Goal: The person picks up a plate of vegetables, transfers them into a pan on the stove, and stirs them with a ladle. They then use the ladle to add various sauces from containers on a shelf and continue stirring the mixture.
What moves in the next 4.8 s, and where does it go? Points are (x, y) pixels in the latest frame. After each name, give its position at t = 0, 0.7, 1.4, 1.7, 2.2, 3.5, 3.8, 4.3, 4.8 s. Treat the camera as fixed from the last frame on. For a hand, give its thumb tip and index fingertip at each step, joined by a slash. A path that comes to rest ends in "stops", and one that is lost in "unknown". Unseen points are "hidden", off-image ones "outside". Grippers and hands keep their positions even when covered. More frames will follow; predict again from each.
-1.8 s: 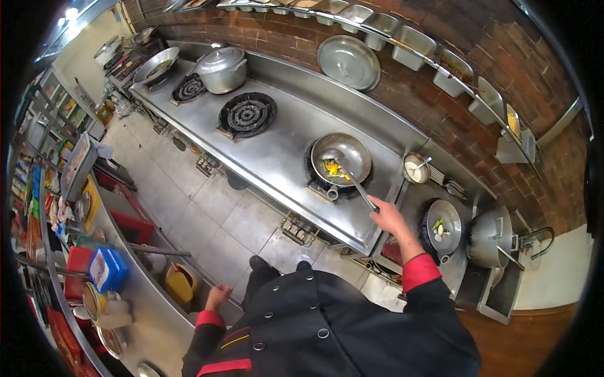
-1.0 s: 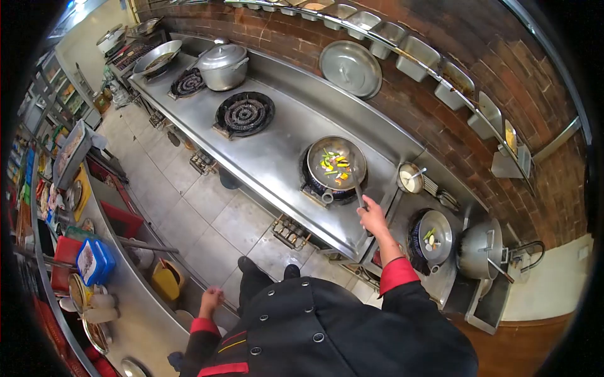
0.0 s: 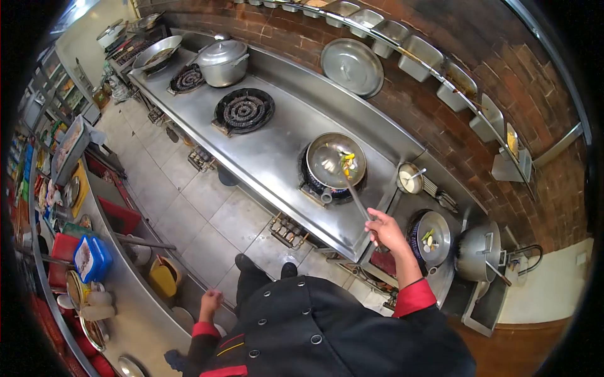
long metal ladle with wooden handle: (356, 197) (363, 160) (360, 190) (347, 190) (360, 187) (363, 189) (352, 182) (354, 181) (397, 196)
left hand: (219, 290)/(219, 291) (220, 294)/(221, 295) (220, 295)/(221, 297) (219, 286)/(221, 289) (222, 305)/(223, 309) (220, 287)/(221, 288) (222, 296)/(223, 298) (223, 289)/(224, 290) (230, 271)/(231, 274)
right hand: (368, 221)/(369, 207) (366, 200)/(370, 186) (367, 219)/(371, 206) (373, 220)/(370, 203) (386, 212)/(384, 199) (370, 206)/(373, 196) (361, 208)/(363, 194) (364, 220)/(367, 206) (395, 255)/(403, 242)

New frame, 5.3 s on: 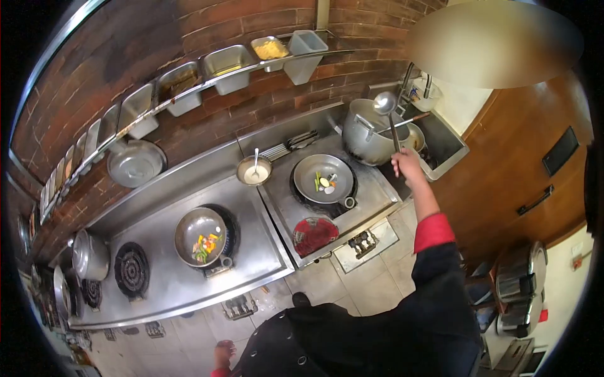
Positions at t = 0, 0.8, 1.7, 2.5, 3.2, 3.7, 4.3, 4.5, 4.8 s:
long metal ladle with wooden handle: (392, 127) (380, 132) (389, 103) (255, 209) (226, 222) (372, 125) (380, 129) (382, 128) (391, 112)
left hand: (228, 339)/(229, 339) (225, 363)/(223, 360) (231, 345)/(229, 344) (245, 370)/(248, 371) outside/(260, 375) (238, 343)/(237, 343) (230, 359)/(232, 359) (231, 358)/(232, 358) (233, 355)/(233, 356)
right hand: (393, 153)/(394, 152) (383, 129)/(382, 131) (401, 107)/(402, 108) (289, 209)/(280, 204) (280, 245)/(264, 225) (385, 170)/(387, 154) (382, 130)/(383, 132) (384, 126)/(385, 128) (404, 115)/(404, 117)

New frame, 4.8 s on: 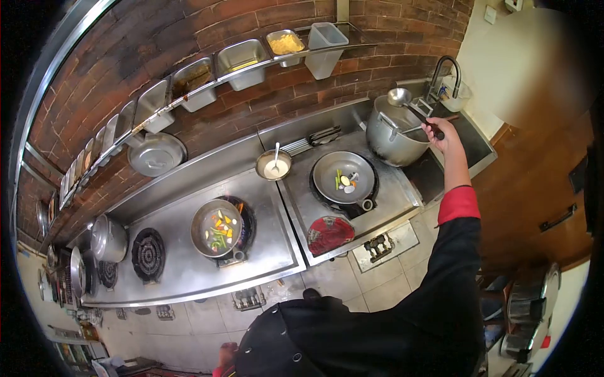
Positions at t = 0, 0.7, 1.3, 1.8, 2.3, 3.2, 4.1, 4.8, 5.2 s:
long metal ladle with wooden handle: (415, 112) (257, 213) (200, 256) (187, 262) (150, 283) (59, 207) (67, 155) (77, 145) (63, 164)
small sauce-stained metal spoon: hidden hidden hidden hidden hidden (191, 78) (198, 63) (148, 75) (137, 80)
left hand: (236, 344)/(236, 345) (239, 348)/(239, 348) (242, 362)/(245, 363) (201, 342)/(203, 341) (180, 339)/(177, 325) (54, 286)/(59, 260) (49, 227)/(64, 205) (53, 194)/(76, 178) (45, 210)/(64, 197)
right hand: (428, 116)/(428, 119) (295, 224)/(289, 213) (240, 282)/(231, 265) (207, 297)/(209, 284) (172, 310)/(174, 305) (201, 67)/(205, 63) (209, 51)/(218, 43) (159, 55)/(159, 56) (151, 61)/(149, 62)

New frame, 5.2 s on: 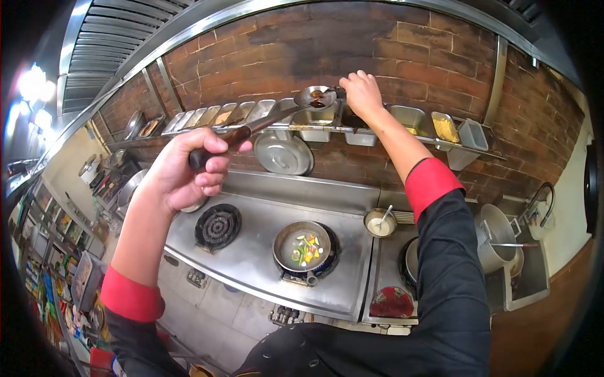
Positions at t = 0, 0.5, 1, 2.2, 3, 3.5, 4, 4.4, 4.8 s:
long metal ladle with wooden handle: (272, 120) (258, 128) (251, 133) (238, 190) (239, 183) (236, 190) (244, 186) (244, 187) (233, 192)
small sauce-stained metal spoon: (328, 91) (319, 92) (329, 76) (320, 111) (312, 107) (323, 121) (319, 115) (318, 120) (320, 102)
left hand: (219, 139)/(247, 145) (208, 143)/(234, 150) (194, 175)/(221, 169) (185, 245)/(210, 233) (190, 229)/(214, 220) (189, 243)/(212, 231) (194, 234)/(219, 223) (193, 236)/(218, 225) (182, 242)/(208, 231)
right hand: (349, 85)/(345, 83) (341, 86)/(337, 86) (350, 78)/(346, 75) (341, 104)/(345, 105) (331, 96)/(329, 95) (331, 110)/(337, 107) (343, 104)/(343, 104) (341, 106)/(341, 106) (342, 98)/(341, 100)

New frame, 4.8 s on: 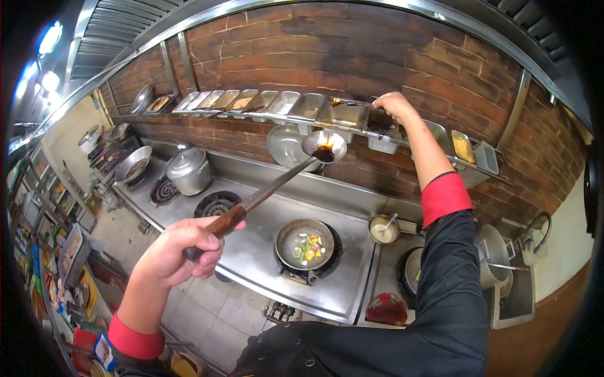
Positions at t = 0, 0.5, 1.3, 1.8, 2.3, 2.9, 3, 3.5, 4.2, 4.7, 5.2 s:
long metal ladle with wooden handle: (276, 186) (270, 201) (274, 251) (285, 262) (290, 270) (296, 271) (296, 273) (296, 270) (298, 270) (304, 253) (365, 129)
small sauce-stained metal spoon: (350, 103) (350, 123) (355, 125) (355, 125) (355, 125) hidden hidden hidden hidden hidden hidden
left hand: (211, 237)/(239, 226) (201, 270)/(226, 251) (250, 296)/(258, 285) (274, 300)/(276, 295) (275, 306)/(279, 299) (216, 328)/(216, 329) (209, 327)/(210, 328) (211, 316)/(212, 318) (207, 319)/(208, 320) (212, 319)/(213, 321) (212, 322)/(214, 322)
right hand: (374, 103)/(373, 104) (361, 110)/(360, 109) (306, 281)/(302, 277) (285, 287)/(280, 291) (288, 291)/(286, 296) (293, 305)/(300, 306) (292, 307)/(299, 308) (289, 305)/(302, 302) (290, 306)/(306, 302) (312, 312)/(313, 297) (376, 198)/(396, 175)

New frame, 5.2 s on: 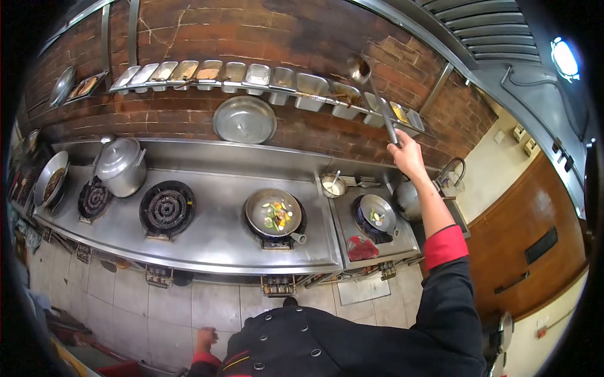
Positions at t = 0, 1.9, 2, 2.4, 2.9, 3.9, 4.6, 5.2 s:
long metal ladle with wooden handle: (377, 101) (385, 112) (389, 116) (318, 213) (319, 215) (320, 224) (317, 221) (314, 219)
left hand: (214, 330)/(215, 329) (210, 339)/(210, 336) (211, 340)/(212, 336) (208, 339)/(210, 340) (235, 349)/(236, 350) (262, 354)/(259, 354) (261, 348)/(260, 349) (265, 356)/(265, 357)
right hand: (391, 145)/(398, 130) (398, 140)/(396, 131) (410, 152)/(404, 139) (348, 242)/(343, 226) (337, 235)/(332, 223) (337, 232)/(328, 228) (334, 229)/(325, 224) (332, 229)/(324, 223)

